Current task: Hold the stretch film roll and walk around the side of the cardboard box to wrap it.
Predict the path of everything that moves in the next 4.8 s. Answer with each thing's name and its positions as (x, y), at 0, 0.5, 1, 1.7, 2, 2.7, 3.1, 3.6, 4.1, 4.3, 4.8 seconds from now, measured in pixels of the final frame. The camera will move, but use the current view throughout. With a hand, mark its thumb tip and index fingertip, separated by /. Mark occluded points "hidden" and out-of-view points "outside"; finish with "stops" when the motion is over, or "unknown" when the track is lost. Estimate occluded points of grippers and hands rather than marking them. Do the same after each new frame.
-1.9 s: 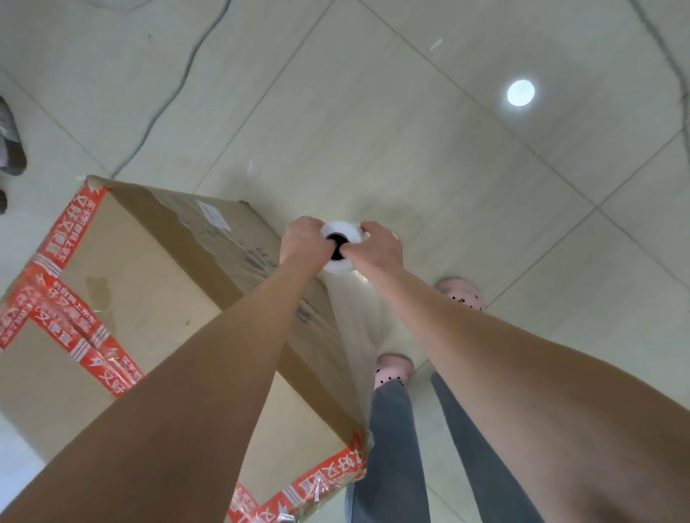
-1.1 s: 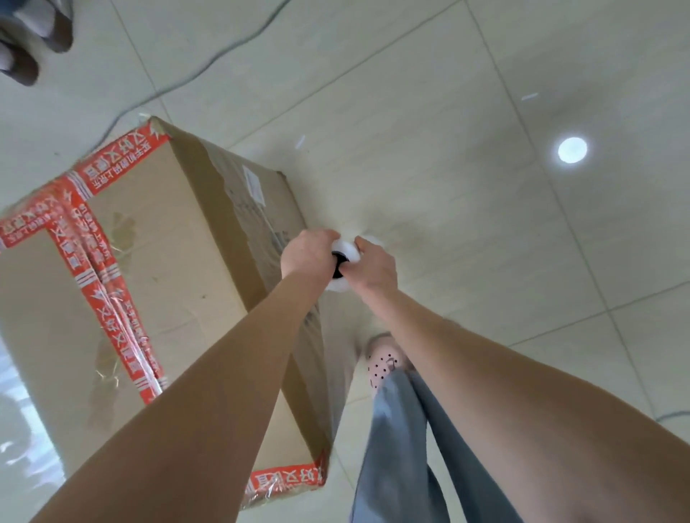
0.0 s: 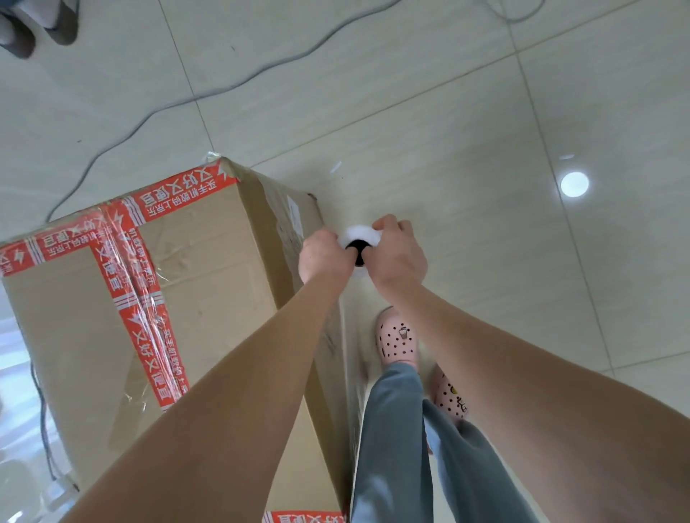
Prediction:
white stretch film roll: (359, 250) (350, 221) (345, 194) (320, 156) (302, 139) (293, 137) (257, 115) (237, 99) (197, 106) (197, 108) (158, 124)
left hand: (346, 250)/(339, 248) (334, 213)/(332, 211) (333, 174)/(334, 172) (304, 145)/(305, 138) (284, 136)/(279, 133) (272, 127)/(275, 119) (243, 118)/(242, 118) (223, 95)/(233, 99) (189, 112)/(188, 119) (178, 102)/(189, 98) (150, 130)/(155, 142)
right hand: (376, 248)/(375, 227) (363, 211)/(364, 197) (355, 174)/(346, 174) (328, 145)/(323, 135) (304, 127)/(309, 112) (284, 124)/(287, 117) (257, 95)/(273, 84) (233, 80)/(236, 71) (194, 92)/(207, 83) (192, 95)/(197, 89) (151, 111)/(158, 102)

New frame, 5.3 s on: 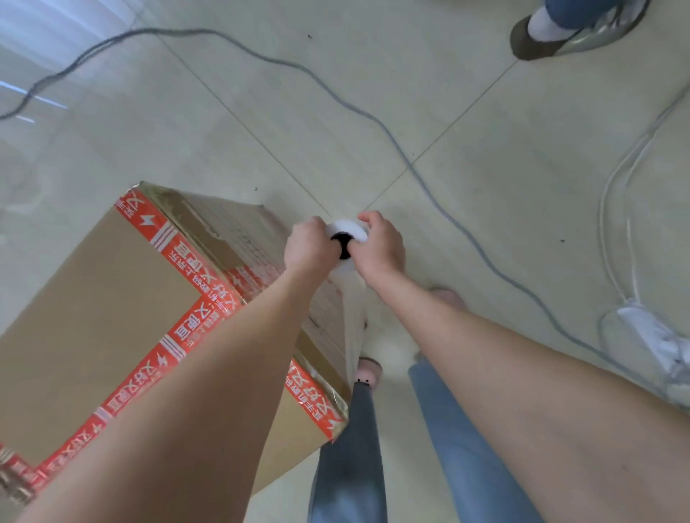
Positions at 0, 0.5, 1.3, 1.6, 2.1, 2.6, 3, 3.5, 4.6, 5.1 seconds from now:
white stretch film roll: (344, 245) (324, 237) (291, 200) (295, 195) (250, 177) (234, 180) (203, 160) (197, 157) (166, 159) (135, 161)
left hand: (334, 239)/(323, 237) (309, 239)/(302, 242) (276, 205)/(267, 211) (278, 188)/(284, 175) (232, 176)/(228, 178) (216, 177)/(222, 174) (184, 160)/(181, 163) (182, 156)/(187, 147) (149, 167)/(152, 162) (132, 173)/(125, 181)
right hand: (356, 239)/(361, 214) (327, 239)/(338, 230) (298, 195)/(302, 176) (293, 191)/(294, 181) (242, 181)/(265, 165) (233, 175)/(240, 167) (196, 161)/(220, 147) (189, 151)/(199, 141) (151, 150)/(161, 139) (127, 157)/(143, 136)

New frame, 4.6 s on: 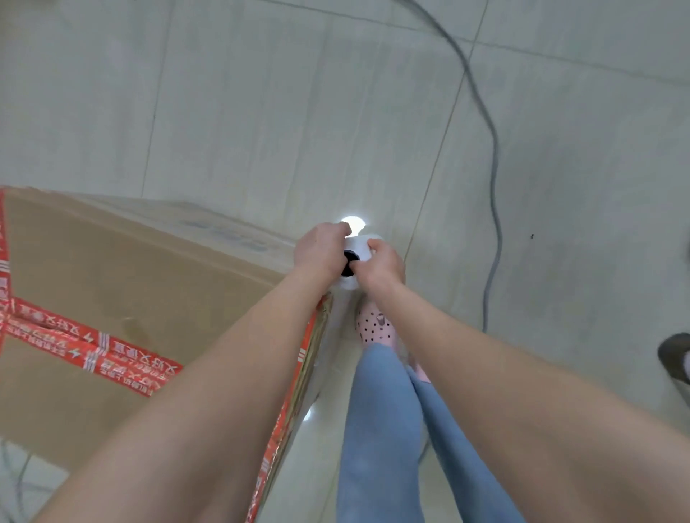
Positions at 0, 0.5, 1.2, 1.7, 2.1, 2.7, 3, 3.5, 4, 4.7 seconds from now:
white stretch film roll: (354, 261) (335, 236) (289, 217) (265, 196) (247, 182) (197, 160) (188, 150) (195, 147) (164, 138) (116, 153)
left hand: (338, 248)/(343, 238) (323, 235)/(312, 242) (277, 220)/(271, 230) (253, 199)/(251, 204) (229, 181)/(236, 161) (185, 169)/(190, 179) (166, 155)/(173, 139) (180, 161)/(184, 157) (149, 147)/(154, 147) (104, 162)/(113, 163)
right hand: (354, 258)/(369, 238) (336, 237)/(362, 217) (290, 214)/(307, 191) (267, 188)/(269, 162) (242, 179)/(256, 157) (191, 152)/(213, 146) (181, 149)/(194, 127) (192, 142)/(192, 125) (157, 125)/(155, 119) (110, 143)/(113, 148)

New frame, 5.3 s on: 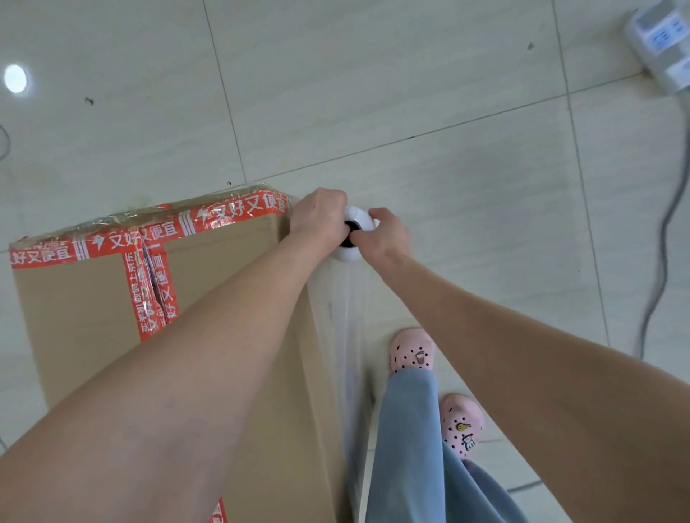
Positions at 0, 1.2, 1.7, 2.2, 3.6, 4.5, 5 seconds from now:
white stretch film roll: (353, 233) (313, 165) (306, 159) (271, 140) (192, 98) (151, 115) (144, 120)
left hand: (338, 221)/(337, 215) (295, 159)/(298, 162) (291, 157)/(295, 159) (254, 143)/(260, 144) (173, 103)/(174, 104) (140, 126)/(138, 133) (123, 130)/(122, 132)
right hand: (358, 233)/(370, 211) (317, 158)/(330, 139) (305, 153)/(301, 152) (267, 137)/(283, 123) (191, 82)/(191, 79) (147, 99)/(146, 90) (141, 107)/(142, 105)

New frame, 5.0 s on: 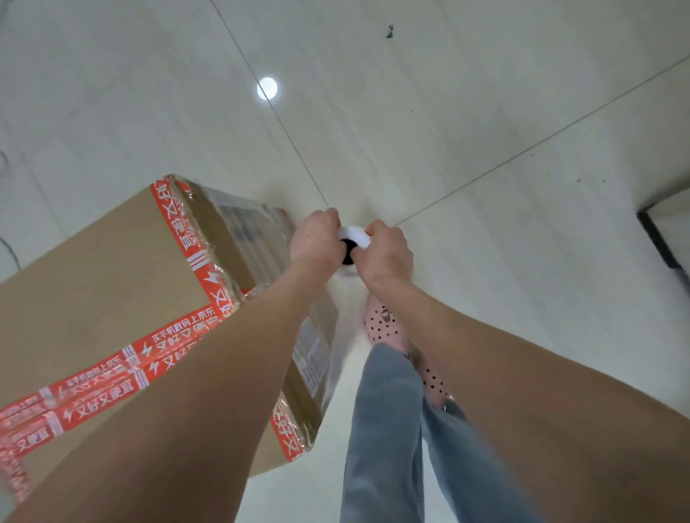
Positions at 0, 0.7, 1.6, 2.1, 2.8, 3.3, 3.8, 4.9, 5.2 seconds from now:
white stretch film roll: (350, 250) (323, 216) (283, 189) (265, 172) (222, 157) (222, 161) (211, 160) (157, 150) (147, 142)
left hand: (333, 236)/(333, 227) (307, 201)/(307, 193) (268, 174)/(267, 170) (250, 163)/(253, 156) (209, 155)/(208, 157) (205, 157)/(213, 150) (197, 159)/(196, 147) (146, 157)/(150, 160) (139, 149)/(142, 156)
right hand: (361, 248)/(367, 235) (327, 212)/(331, 203) (286, 175)/(286, 170) (260, 168)/(277, 157) (214, 147)/(228, 137) (215, 150)/(224, 142) (203, 150)/(223, 139) (148, 136)/(144, 133) (139, 136)/(160, 120)

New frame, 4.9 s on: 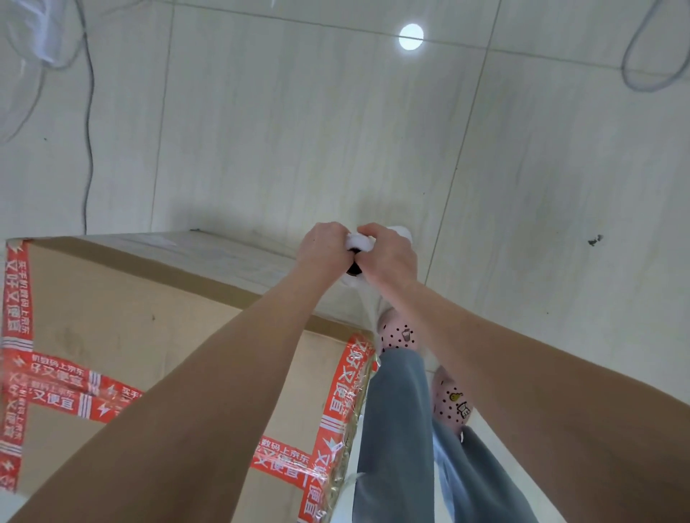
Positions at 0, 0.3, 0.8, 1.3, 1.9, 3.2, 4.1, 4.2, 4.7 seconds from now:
white stretch film roll: (358, 257) (352, 234) (326, 213) (315, 185) (270, 164) (190, 161) (128, 164) (128, 158) (92, 162)
left hand: (341, 248)/(343, 255) (341, 236)/(334, 233) (315, 210)/(314, 224) (296, 176)/(291, 169) (256, 167)/(251, 148) (177, 168)/(175, 171) (123, 172)/(127, 191) (121, 166)/(122, 186) (81, 169)/(86, 176)
right hand: (365, 250)/(358, 226) (355, 236)/(378, 217) (331, 199)/(320, 186) (321, 171)/(317, 161) (269, 151)/(270, 147) (186, 138)/(172, 144) (111, 152)/(109, 138) (115, 150)/(119, 136) (73, 144)/(65, 158)

